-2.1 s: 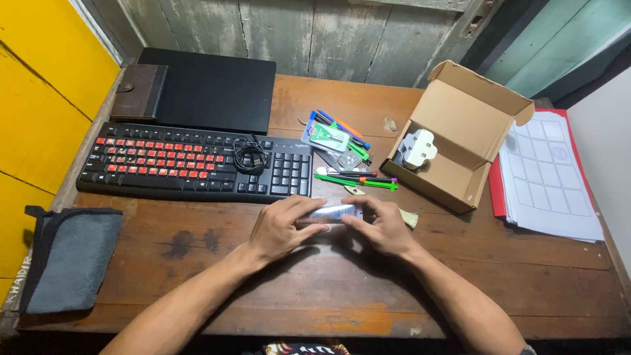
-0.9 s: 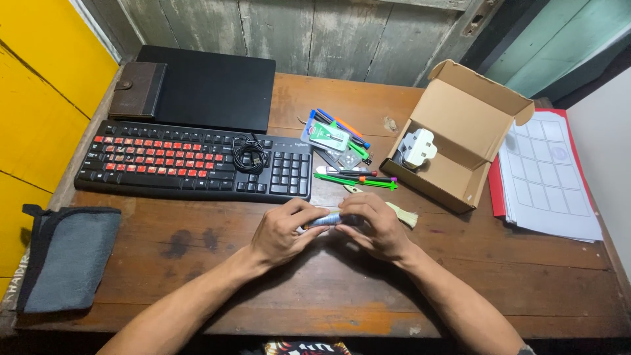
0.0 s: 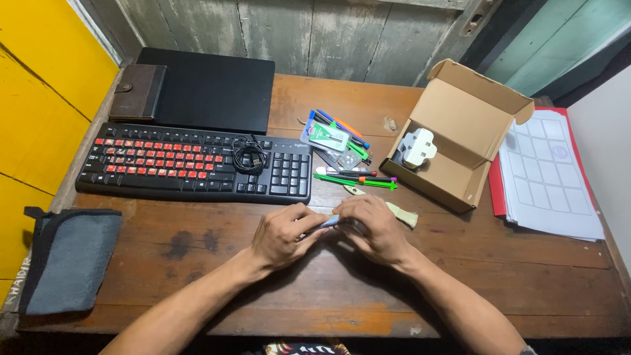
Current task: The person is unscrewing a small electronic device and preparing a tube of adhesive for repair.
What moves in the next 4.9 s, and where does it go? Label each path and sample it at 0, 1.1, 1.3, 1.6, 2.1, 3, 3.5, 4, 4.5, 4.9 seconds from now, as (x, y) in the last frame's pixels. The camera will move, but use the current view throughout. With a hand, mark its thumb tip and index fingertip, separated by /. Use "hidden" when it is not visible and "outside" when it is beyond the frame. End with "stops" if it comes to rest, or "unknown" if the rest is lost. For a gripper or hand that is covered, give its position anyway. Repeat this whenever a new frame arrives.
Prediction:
left hand: (323, 228)/(326, 221) (323, 226)/(326, 219) (323, 226)/(325, 218) (323, 226)/(325, 219) (323, 225)/(326, 218) (320, 226)/(325, 218) (322, 226)/(326, 220) (321, 226)/(326, 216) (318, 222)/(318, 206) (322, 224)/(322, 198)
right hand: (339, 227)/(339, 221) (338, 222)/(338, 222) (337, 220)/(337, 222) (336, 219)/(336, 223) (336, 218)/(338, 224) (341, 226)/(338, 223) (339, 229)/(336, 225) (339, 224)/(335, 222) (335, 227)/(334, 204) (338, 225)/(333, 214)

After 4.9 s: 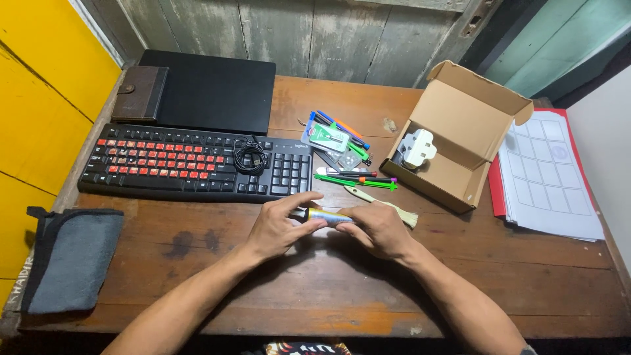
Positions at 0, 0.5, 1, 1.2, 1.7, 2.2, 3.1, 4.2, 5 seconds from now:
left hand: (323, 223)/(323, 197) (321, 220)/(321, 202) (314, 221)/(318, 217) (316, 220)/(319, 219) (315, 218)/(320, 217) (317, 219)/(320, 217) (321, 219)/(321, 215) stops

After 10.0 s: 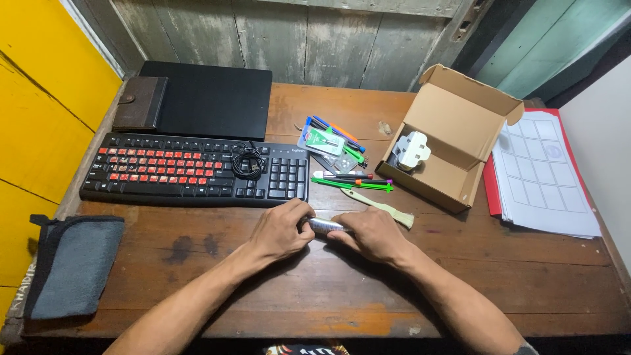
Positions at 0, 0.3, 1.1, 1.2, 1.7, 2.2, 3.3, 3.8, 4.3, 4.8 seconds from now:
silver-blue adhesive tube: (327, 226) (327, 226) (326, 225) (326, 226) (327, 225) (329, 222) (334, 211) stops
left hand: (307, 224)/(311, 218) (304, 225)/(311, 218) (306, 225)/(312, 218) (305, 225)/(311, 218) (307, 225)/(313, 216) (306, 218)/(313, 212) (317, 219)/(316, 196) (314, 218)/(315, 203) (309, 216)/(311, 216) (309, 213)/(311, 215)
right hand: (331, 233)/(332, 223) (331, 234)/(333, 223) (332, 234)/(333, 222) (329, 235)/(331, 224) (332, 231)/(333, 221) (332, 230)/(335, 219) (345, 213)/(336, 208) (339, 226)/(342, 209) stops

